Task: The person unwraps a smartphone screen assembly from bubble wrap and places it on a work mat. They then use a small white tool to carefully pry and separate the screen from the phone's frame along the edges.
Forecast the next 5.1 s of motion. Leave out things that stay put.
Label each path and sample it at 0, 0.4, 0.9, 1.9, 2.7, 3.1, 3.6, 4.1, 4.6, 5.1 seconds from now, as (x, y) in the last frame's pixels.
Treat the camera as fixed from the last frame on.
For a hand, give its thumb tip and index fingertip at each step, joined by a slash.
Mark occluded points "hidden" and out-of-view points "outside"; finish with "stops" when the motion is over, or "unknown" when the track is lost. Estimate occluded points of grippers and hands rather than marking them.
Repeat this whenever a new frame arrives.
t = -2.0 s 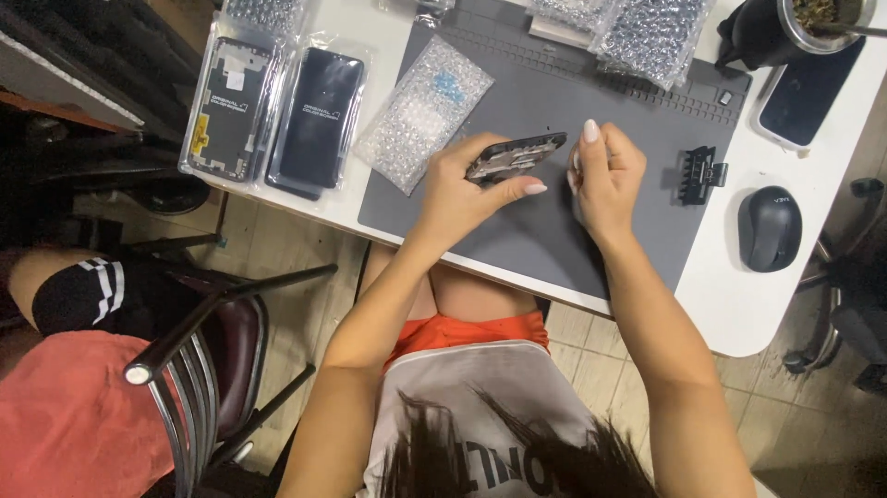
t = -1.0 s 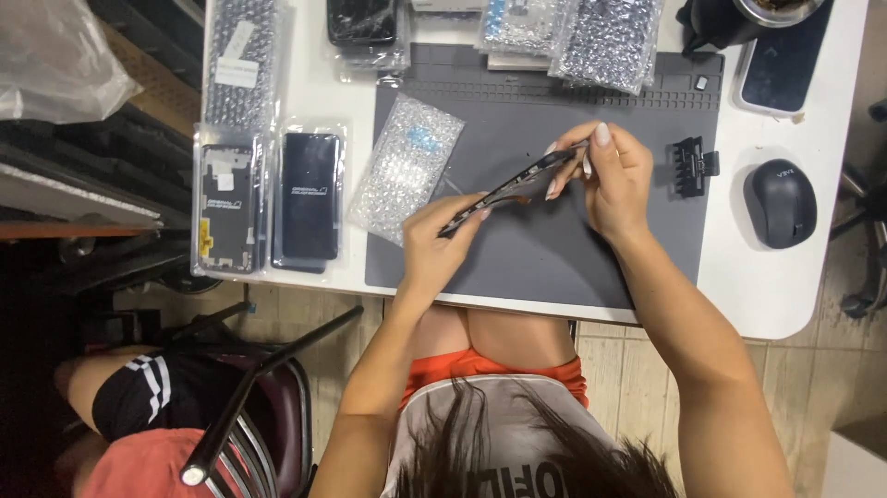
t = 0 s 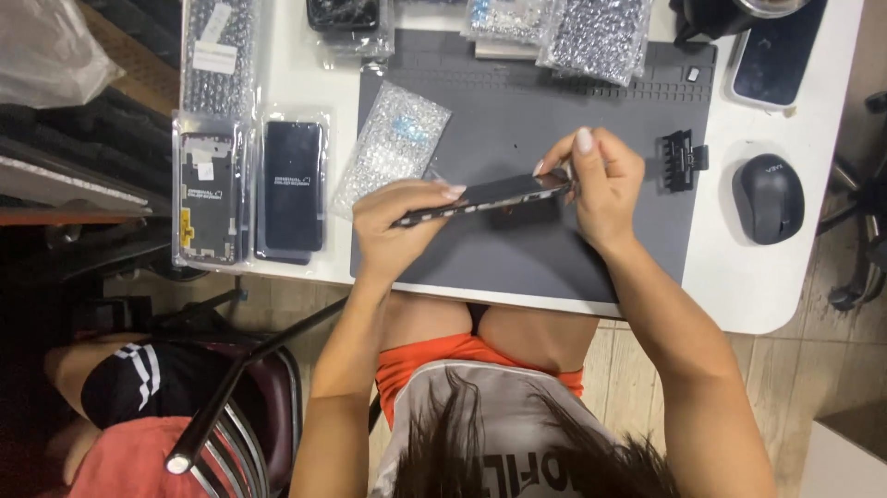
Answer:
black smartphone screen and frame assembly: (484, 199) (525, 152) (544, 163) (499, 185) stops
small white and metal pry tool: (565, 177) (600, 127) (602, 108) (540, 171) (529, 178) (534, 176) (540, 171) (537, 193) (541, 183) (537, 190)
left hand: (460, 200)/(456, 201) (505, 157)/(500, 149) (533, 222)/(551, 151) (513, 196)/(537, 142) (510, 196)/(535, 142) (514, 194)/(534, 142) (518, 185)/(536, 136) (518, 190)/(535, 140) (517, 190)/(534, 140) (514, 197)/(537, 145)
right hand: (581, 128)/(564, 176) (614, 87)/(587, 136) (621, 74)/(582, 121) (547, 159)/(559, 183) (536, 165)/(549, 194) (542, 155)/(535, 203) (548, 155)/(543, 175) (536, 168)/(534, 198) (536, 173)/(544, 207) (536, 169)/(531, 211)

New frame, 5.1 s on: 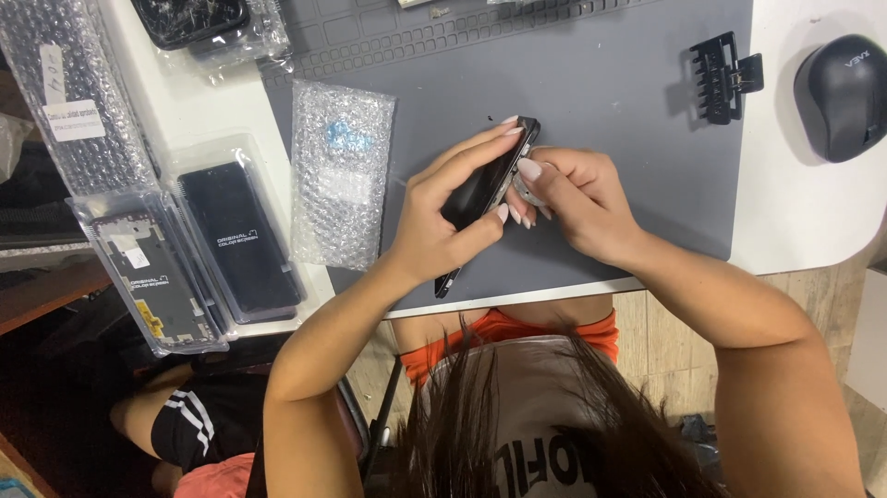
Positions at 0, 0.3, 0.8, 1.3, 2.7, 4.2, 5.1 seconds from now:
small white and metal pry tool: (529, 191) (530, 190) (529, 189) (529, 190) (547, 175) hidden hidden
right hand: (521, 163)/(529, 218) (523, 162)/(530, 217) (526, 163)/(535, 220) (526, 163)/(534, 218) (557, 145)/(565, 204) (532, 166)/(535, 189) (525, 172)/(552, 196)

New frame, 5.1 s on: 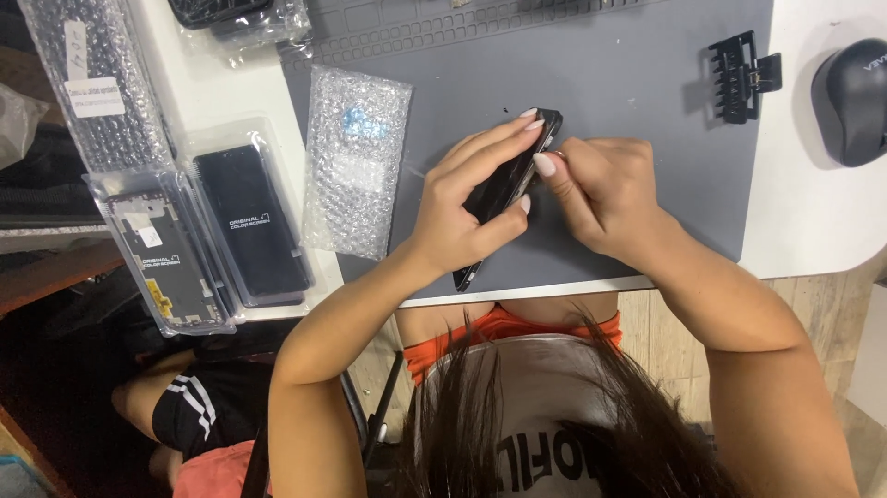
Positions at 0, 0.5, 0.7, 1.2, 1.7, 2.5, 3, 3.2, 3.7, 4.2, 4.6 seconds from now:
small white and metal pry tool: hidden (551, 158) (570, 151) hidden hidden hidden hidden hidden hidden hidden hidden
right hand: (541, 162)/(566, 188) (561, 142)/(557, 176) (552, 149)/(561, 164) (551, 154)/(567, 179) (538, 159)/(563, 185) (543, 157)/(566, 188) (536, 164)/(561, 189) (538, 163)/(563, 190) (530, 170)/(553, 200) (539, 161)/(558, 188) (542, 157)/(561, 195)

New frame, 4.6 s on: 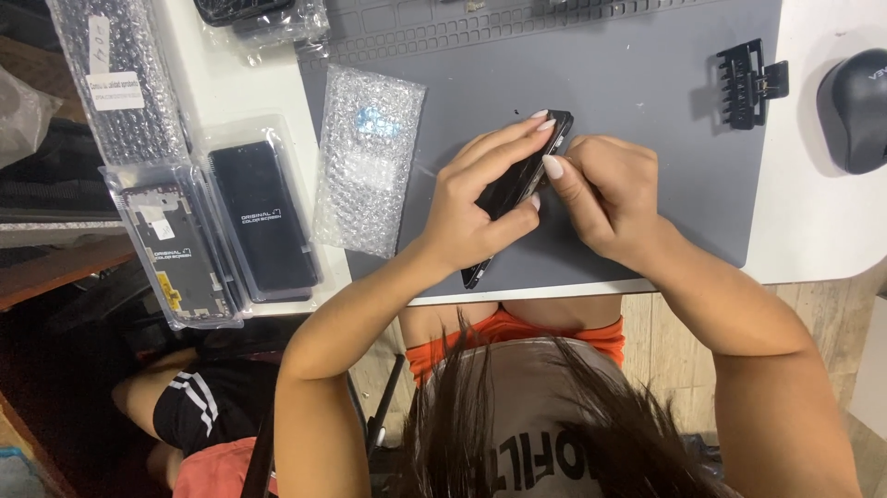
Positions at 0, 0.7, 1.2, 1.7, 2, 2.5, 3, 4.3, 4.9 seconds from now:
small white and metal pry tool: hidden (580, 147) (567, 144) (560, 168) (559, 169) (553, 174) (555, 175) (548, 182) (557, 171)
right hand: (553, 156)/(570, 194) (608, 126)/(587, 173) (565, 144)/(573, 174) (562, 153)/(572, 197) (564, 150)/(571, 198) (559, 152)/(566, 202) (560, 156)/(572, 209) (553, 160)/(563, 212) (564, 148)/(573, 204)

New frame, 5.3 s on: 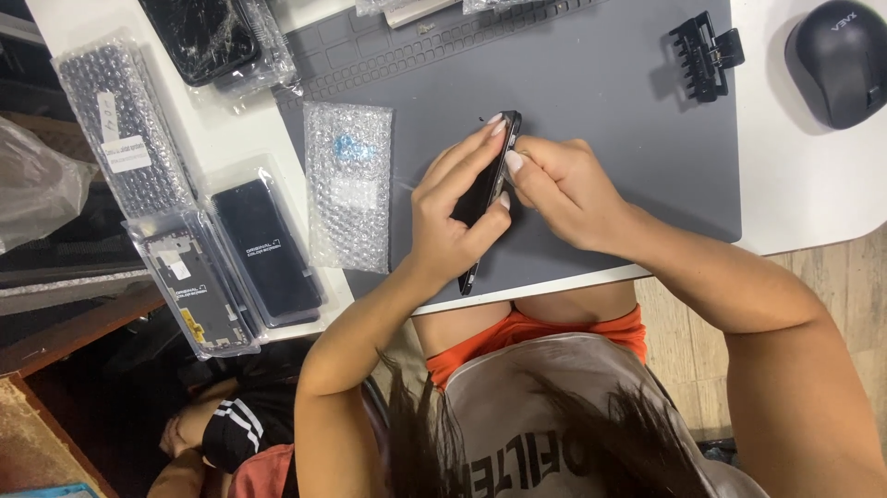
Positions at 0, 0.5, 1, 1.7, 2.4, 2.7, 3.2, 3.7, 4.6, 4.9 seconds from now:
right hand: (512, 149)/(531, 201) (503, 165)/(528, 209) (510, 164)/(538, 207) (513, 158)/(532, 200) (514, 165)/(529, 205) (518, 153)/(533, 194) (512, 166)/(536, 205) (518, 163)/(537, 201) (507, 175)/(536, 204) (508, 178)/(536, 207)

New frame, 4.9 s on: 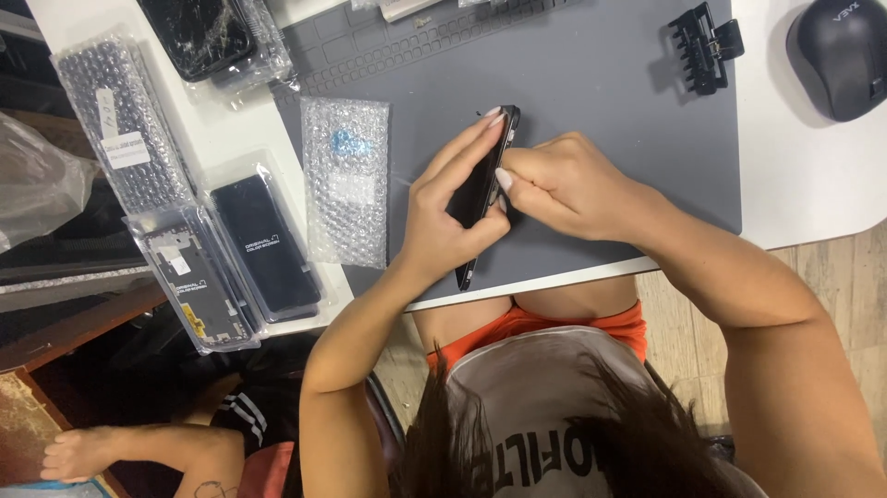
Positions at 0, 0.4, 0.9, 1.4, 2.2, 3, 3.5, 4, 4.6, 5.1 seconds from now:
black smartphone screen and frame assembly: (482, 192) (478, 190) (479, 192) (483, 192) (482, 192) (485, 194) (492, 195) (496, 204) (488, 226) (490, 217)
small white and metal pry tool: hidden hidden hidden hidden hidden hidden (513, 134) (488, 140) (485, 141) (489, 134)
left hand: (501, 200)/(501, 121) (495, 199)/(492, 120) (498, 200)/(496, 122) (499, 200)/(500, 122) (498, 203)/(499, 123) (506, 200)/(503, 124) (512, 194)/(511, 176) (510, 205)/(505, 202) (497, 305)/(493, 309) (533, 303)/(539, 292)
right hand: (505, 171)/(533, 200) (499, 170)/(534, 198) (500, 169)/(533, 201) (510, 164)/(538, 195) (503, 170)/(532, 202) (508, 174)/(530, 210) (532, 124)/(518, 145) (504, 146)/(492, 151) stops

